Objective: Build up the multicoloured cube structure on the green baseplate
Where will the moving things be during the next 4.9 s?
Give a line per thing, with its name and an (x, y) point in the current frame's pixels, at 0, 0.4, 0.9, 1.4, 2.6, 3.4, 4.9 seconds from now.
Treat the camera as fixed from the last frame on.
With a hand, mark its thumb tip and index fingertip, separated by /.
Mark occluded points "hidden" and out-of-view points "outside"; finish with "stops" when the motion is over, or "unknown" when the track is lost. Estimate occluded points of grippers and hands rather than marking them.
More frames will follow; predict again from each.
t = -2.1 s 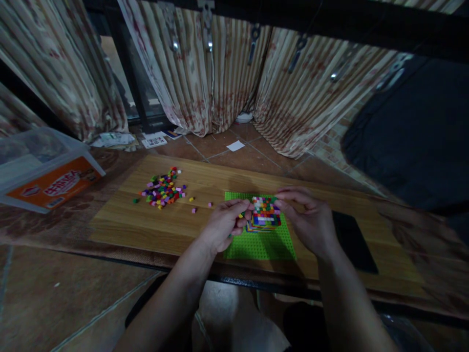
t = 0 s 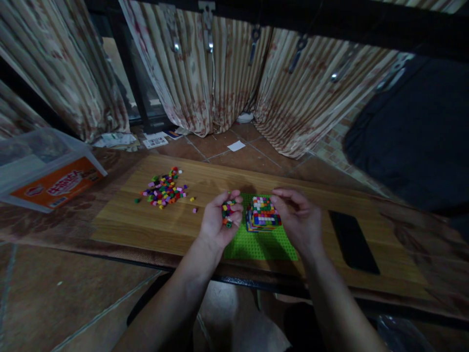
small dark green brick: (229, 223) (230, 224) (249, 213) (276, 205) (267, 207) hidden hidden
small red brick: hidden hidden hidden hidden hidden (256, 206) (279, 199)
right hand: (273, 199)/(271, 196) (235, 228)/(229, 223) (249, 220)/(248, 215) (276, 208)/(273, 204) (271, 207)/(271, 202) (260, 206)/(254, 207) (278, 201)/(282, 196)

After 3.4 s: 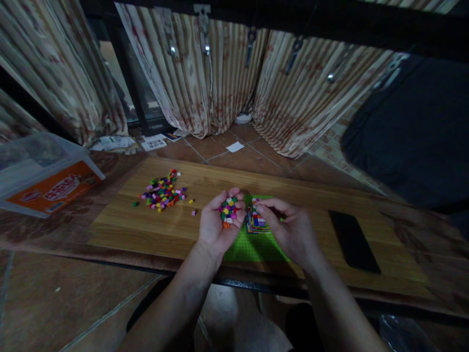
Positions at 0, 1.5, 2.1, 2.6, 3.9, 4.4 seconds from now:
small red brick: (255, 207) (279, 199) (268, 207) (260, 211) (263, 206) (264, 207)
right hand: (259, 208)/(254, 209) (277, 202)/(281, 197) (271, 212)/(266, 208) (268, 213)/(261, 218) (267, 206)/(266, 201) (265, 207)/(265, 204)

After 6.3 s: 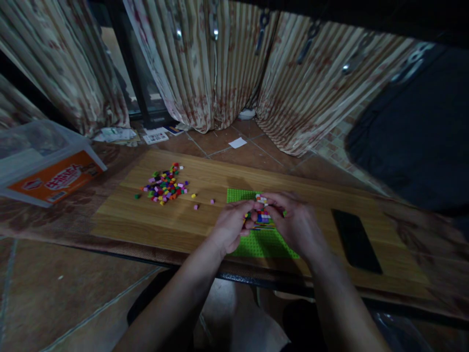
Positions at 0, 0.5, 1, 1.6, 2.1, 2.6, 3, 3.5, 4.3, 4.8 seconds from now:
handful of small multicoloured bricks: (246, 217) (248, 216) (248, 216) (234, 206) (300, 240) (316, 235) (321, 233) (329, 232) (315, 232) (323, 232)
small purple brick: hidden hidden hidden hidden hidden hidden hidden (331, 235) (288, 236) (261, 205)
left hand: (257, 204)/(262, 209) (258, 204)/(264, 209) (258, 204)/(263, 208) (230, 186)/(244, 184) (311, 199)/(319, 205) (360, 217)/(347, 198) (364, 229)/(354, 209) (335, 246)/(322, 233) (296, 239)/(281, 235) (258, 208)/(264, 207)
right hand: (268, 206)/(259, 198) (269, 201)/(268, 194) (266, 200)/(268, 195) (274, 194)/(269, 190) (293, 207)/(284, 207) (317, 212)/(320, 204) (322, 215)/(333, 209) (334, 216)/(338, 202) (319, 220)/(316, 208) (322, 218)/(329, 212)

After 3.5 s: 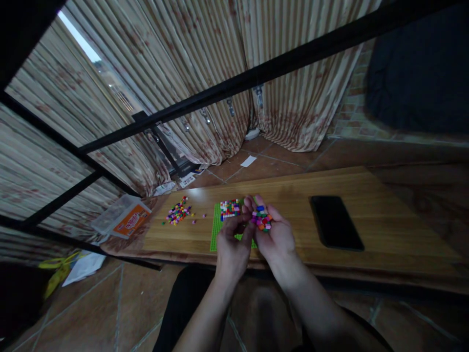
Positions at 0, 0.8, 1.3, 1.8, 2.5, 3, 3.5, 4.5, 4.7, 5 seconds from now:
handful of small multicoloured bricks: (262, 218) (265, 221) (270, 220) (269, 221) (268, 221) (268, 221) (266, 222) (252, 229) (253, 230) (256, 232)
small purple brick: (254, 219) (229, 227) (222, 211) hidden hidden hidden hidden hidden hidden hidden
small white brick: hidden hidden hidden hidden hidden hidden hidden hidden (246, 218) (214, 212)
left hand: (253, 226)/(250, 219) (230, 227)/(228, 228) (220, 213)/(225, 211) (224, 213)/(223, 199) (221, 213)/(215, 200) (226, 208)/(217, 201) (229, 208)/(221, 201) (243, 218)/(252, 218) (243, 219)/(250, 219) (217, 214)/(216, 212)
right hand: (267, 205)/(260, 194) (267, 211)/(262, 202) (270, 209)/(266, 203) (270, 208)/(266, 203) (269, 209)/(266, 204) (268, 209)/(265, 204) (267, 210)/(263, 205) (252, 214)/(249, 210) stops

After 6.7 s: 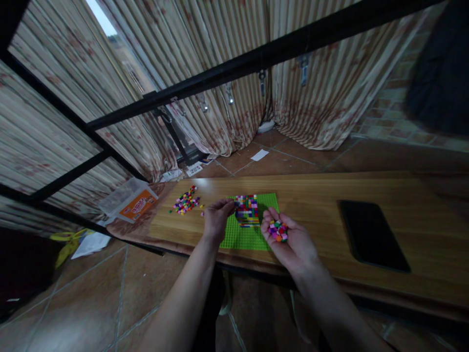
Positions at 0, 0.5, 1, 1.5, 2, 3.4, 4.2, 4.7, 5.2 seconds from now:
handful of small multicoloured bricks: (278, 231) (278, 230) (278, 231) (273, 228) (272, 230) (270, 236) (266, 239) (272, 241) (274, 240)
left hand: (237, 202)/(234, 204) (237, 203)/(235, 205) (239, 203)/(237, 204) (239, 201)/(236, 204) (261, 224)/(267, 219) (258, 213)/(256, 214) (252, 222)/(248, 223) (235, 209)/(234, 209) (238, 207)/(239, 203)
right hand: (277, 215)/(273, 209) (276, 216)/(273, 210) (276, 216)/(272, 210) (277, 214)/(266, 204) (275, 213)/(263, 203) (265, 214)/(264, 214) (250, 223)/(251, 224) (257, 219)/(260, 219) (260, 218)/(261, 218)

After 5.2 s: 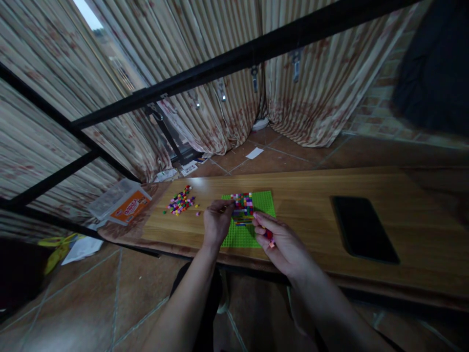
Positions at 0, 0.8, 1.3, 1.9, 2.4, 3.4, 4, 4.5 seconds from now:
left hand: (233, 206)/(234, 202) (233, 206)/(233, 203) (234, 206)/(235, 205) (236, 206)/(231, 204) (232, 212)/(230, 210) (249, 220)/(248, 219) (227, 208)/(226, 208) (231, 207)/(233, 206)

